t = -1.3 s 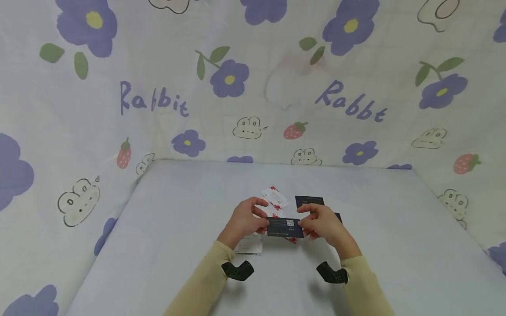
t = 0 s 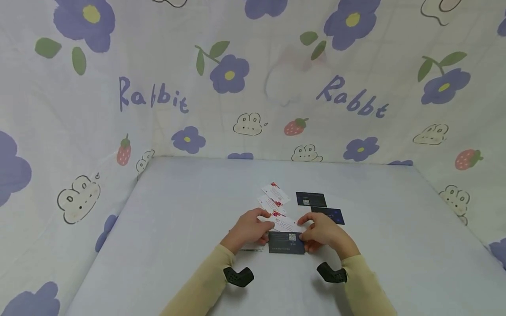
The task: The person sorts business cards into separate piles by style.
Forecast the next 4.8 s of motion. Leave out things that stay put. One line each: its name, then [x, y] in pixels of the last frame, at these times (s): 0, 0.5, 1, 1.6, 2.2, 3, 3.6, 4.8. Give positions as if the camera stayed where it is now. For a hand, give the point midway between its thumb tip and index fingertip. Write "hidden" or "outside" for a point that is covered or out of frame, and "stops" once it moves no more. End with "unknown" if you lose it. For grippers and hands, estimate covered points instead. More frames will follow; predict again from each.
left hand: [275, 216] [275, 214] [274, 214] [275, 214] [264, 200] [235, 182] [237, 183] [304, 194]
right hand: [298, 225] [298, 225] [298, 225] [298, 223] [305, 213] [332, 196] [330, 197] [351, 194]

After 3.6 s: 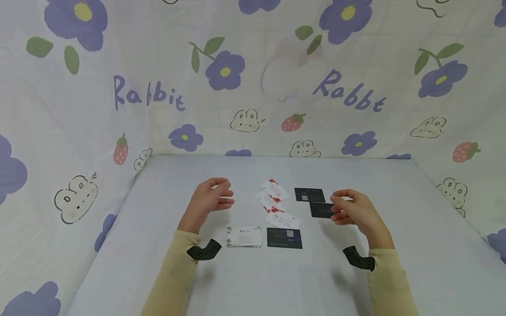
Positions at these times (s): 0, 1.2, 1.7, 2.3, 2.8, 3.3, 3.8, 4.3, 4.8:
dark business card with blue pattern: [324, 210] [324, 210] [324, 210] [324, 210] [328, 211] [325, 201] [295, 208] [282, 214] [282, 220]
left hand: [235, 180] [303, 190] [311, 194] [313, 196] [310, 194] [303, 186] [274, 190] [262, 194] [264, 199]
right hand: [328, 192] [349, 190] [345, 192] [342, 193] [343, 194] [338, 190] [311, 193] [300, 198] [297, 202]

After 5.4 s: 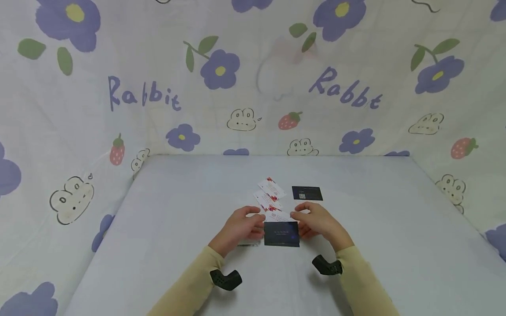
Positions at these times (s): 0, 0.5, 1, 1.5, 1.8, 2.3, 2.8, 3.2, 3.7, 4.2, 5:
left hand: [266, 208] [267, 210] [262, 202] [234, 184] [233, 184] [233, 183] [251, 182] [286, 181] [294, 181] stops
right hand: [293, 208] [294, 210] [299, 205] [326, 190] [328, 189] [327, 190] [324, 185] [324, 180] [323, 180] [326, 178] [328, 176]

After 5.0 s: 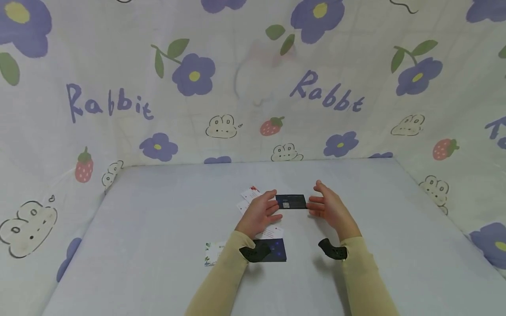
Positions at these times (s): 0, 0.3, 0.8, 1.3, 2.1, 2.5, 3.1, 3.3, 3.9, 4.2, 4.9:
dark business card with QR code: [291, 202] [291, 202] [293, 203] [293, 204] [288, 203] [281, 205] [259, 220] [259, 222] [263, 234] [265, 241] [268, 247]
left hand: [277, 188] [277, 188] [276, 189] [276, 190] [274, 191] [268, 192] [246, 206] [246, 207] [252, 220] [255, 227] [257, 232]
right hand: [314, 182] [314, 182] [308, 190] [306, 196] [302, 194] [295, 196] [274, 206] [273, 208] [275, 219] [277, 227] [280, 232]

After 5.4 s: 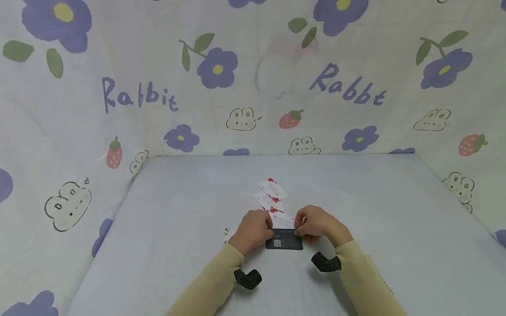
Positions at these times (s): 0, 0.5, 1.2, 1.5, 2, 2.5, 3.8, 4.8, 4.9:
left hand: [274, 224] [268, 204] [234, 182] [235, 183] [247, 186] [266, 193] [263, 194] stops
right hand: [297, 225] [299, 209] [318, 190] [317, 190] [308, 197] [298, 199] [300, 191] stops

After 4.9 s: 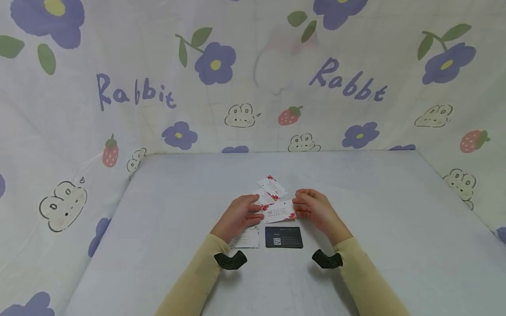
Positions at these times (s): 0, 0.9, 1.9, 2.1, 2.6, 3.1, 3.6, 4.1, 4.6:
white business card with red flowers: [278, 212] [279, 204] [281, 202] [283, 202] [304, 214] [327, 232] [329, 236] stops
left hand: [261, 192] [257, 184] [257, 181] [260, 181] [279, 191] [304, 206] [308, 209] [295, 194] [252, 178]
right hand: [296, 189] [299, 185] [302, 183] [303, 183] [321, 190] [338, 205] [340, 207] [343, 201] [331, 186]

